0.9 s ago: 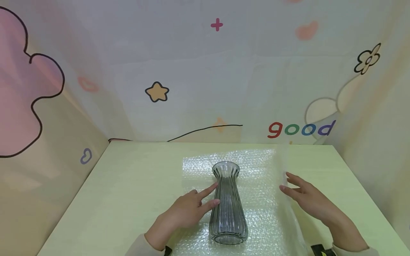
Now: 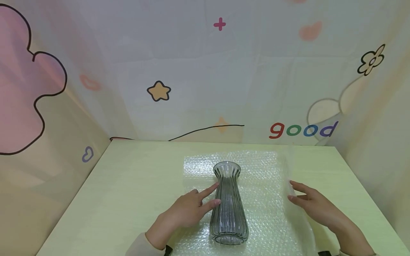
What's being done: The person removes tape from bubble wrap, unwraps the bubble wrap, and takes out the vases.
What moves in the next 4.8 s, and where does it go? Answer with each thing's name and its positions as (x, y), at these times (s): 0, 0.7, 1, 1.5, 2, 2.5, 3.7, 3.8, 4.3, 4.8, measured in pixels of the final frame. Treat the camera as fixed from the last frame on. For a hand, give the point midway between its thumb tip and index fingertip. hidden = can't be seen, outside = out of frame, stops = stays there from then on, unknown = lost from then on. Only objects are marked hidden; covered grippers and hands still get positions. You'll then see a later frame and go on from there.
right hand: (285, 185) (291, 189) (293, 191) (300, 192) (307, 188) (304, 194) (303, 200) stops

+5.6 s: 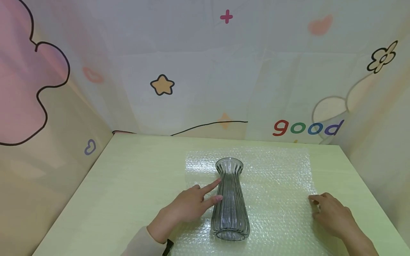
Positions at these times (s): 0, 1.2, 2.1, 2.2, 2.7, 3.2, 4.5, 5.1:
left hand: (222, 184) (222, 184) (222, 183) (222, 183) (219, 184) (212, 178) (212, 176) (212, 168)
right hand: (307, 199) (305, 197) (303, 196) (303, 196) (304, 195) (296, 192) (292, 179) (280, 170)

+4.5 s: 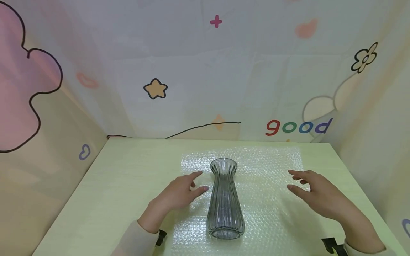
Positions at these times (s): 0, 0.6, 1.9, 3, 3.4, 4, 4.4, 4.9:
left hand: (207, 176) (207, 169) (202, 145) (208, 143) (214, 149) (218, 159) (219, 163) (221, 170)
right hand: (284, 176) (272, 168) (256, 151) (247, 150) (241, 154) (234, 160) (232, 165) (231, 169)

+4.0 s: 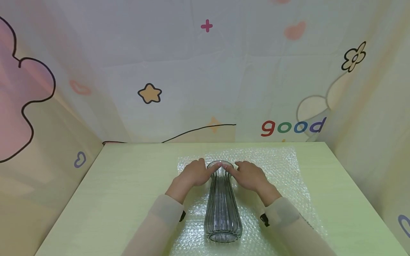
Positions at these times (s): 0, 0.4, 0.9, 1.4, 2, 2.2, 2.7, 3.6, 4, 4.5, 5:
ribbed gray glass vase: (222, 202) (222, 202) (222, 202) (223, 201) (223, 201) (223, 201) (223, 200) (223, 195) (223, 191) (222, 186) (222, 181)
left hand: (214, 161) (215, 165) (217, 173) (222, 175) (222, 177) (222, 177) (221, 176) (222, 171) (220, 163) (220, 158) (219, 153)
right hand: (230, 162) (229, 167) (227, 171) (227, 173) (226, 174) (227, 174) (227, 173) (226, 168) (226, 163) (226, 156) (227, 150)

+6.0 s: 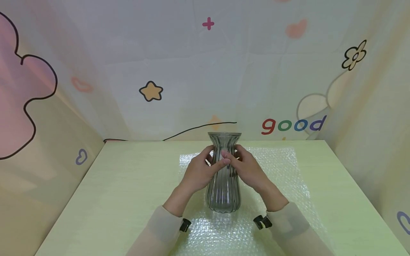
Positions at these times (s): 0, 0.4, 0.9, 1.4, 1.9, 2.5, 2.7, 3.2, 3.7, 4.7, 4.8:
ribbed gray glass vase: (224, 174) (224, 171) (224, 168) (224, 162) (223, 158) (222, 154) (222, 154) (219, 152) (209, 151) (193, 154) (192, 154)
left hand: (225, 151) (226, 151) (224, 151) (224, 153) (223, 153) (223, 153) (223, 153) (219, 152) (209, 149) (197, 148) (196, 148)
right hand: (224, 150) (224, 147) (225, 147) (225, 148) (224, 148) (226, 149) (226, 149) (223, 148) (212, 147) (196, 149) (195, 148)

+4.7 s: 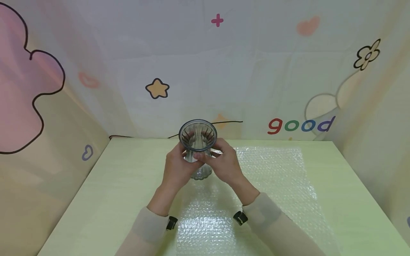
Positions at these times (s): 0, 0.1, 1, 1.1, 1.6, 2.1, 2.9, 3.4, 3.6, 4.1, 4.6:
ribbed gray glass vase: (199, 153) (198, 153) (182, 155) (181, 155) (173, 154) (164, 152) (155, 149) (153, 149) stops
left hand: (203, 147) (202, 146) (187, 146) (186, 146) (177, 145) (169, 142) (161, 139) (160, 138) (160, 138) (157, 138) (156, 138)
right hand: (202, 148) (201, 147) (189, 145) (187, 145) (180, 145) (174, 142) (166, 139) (165, 140) stops

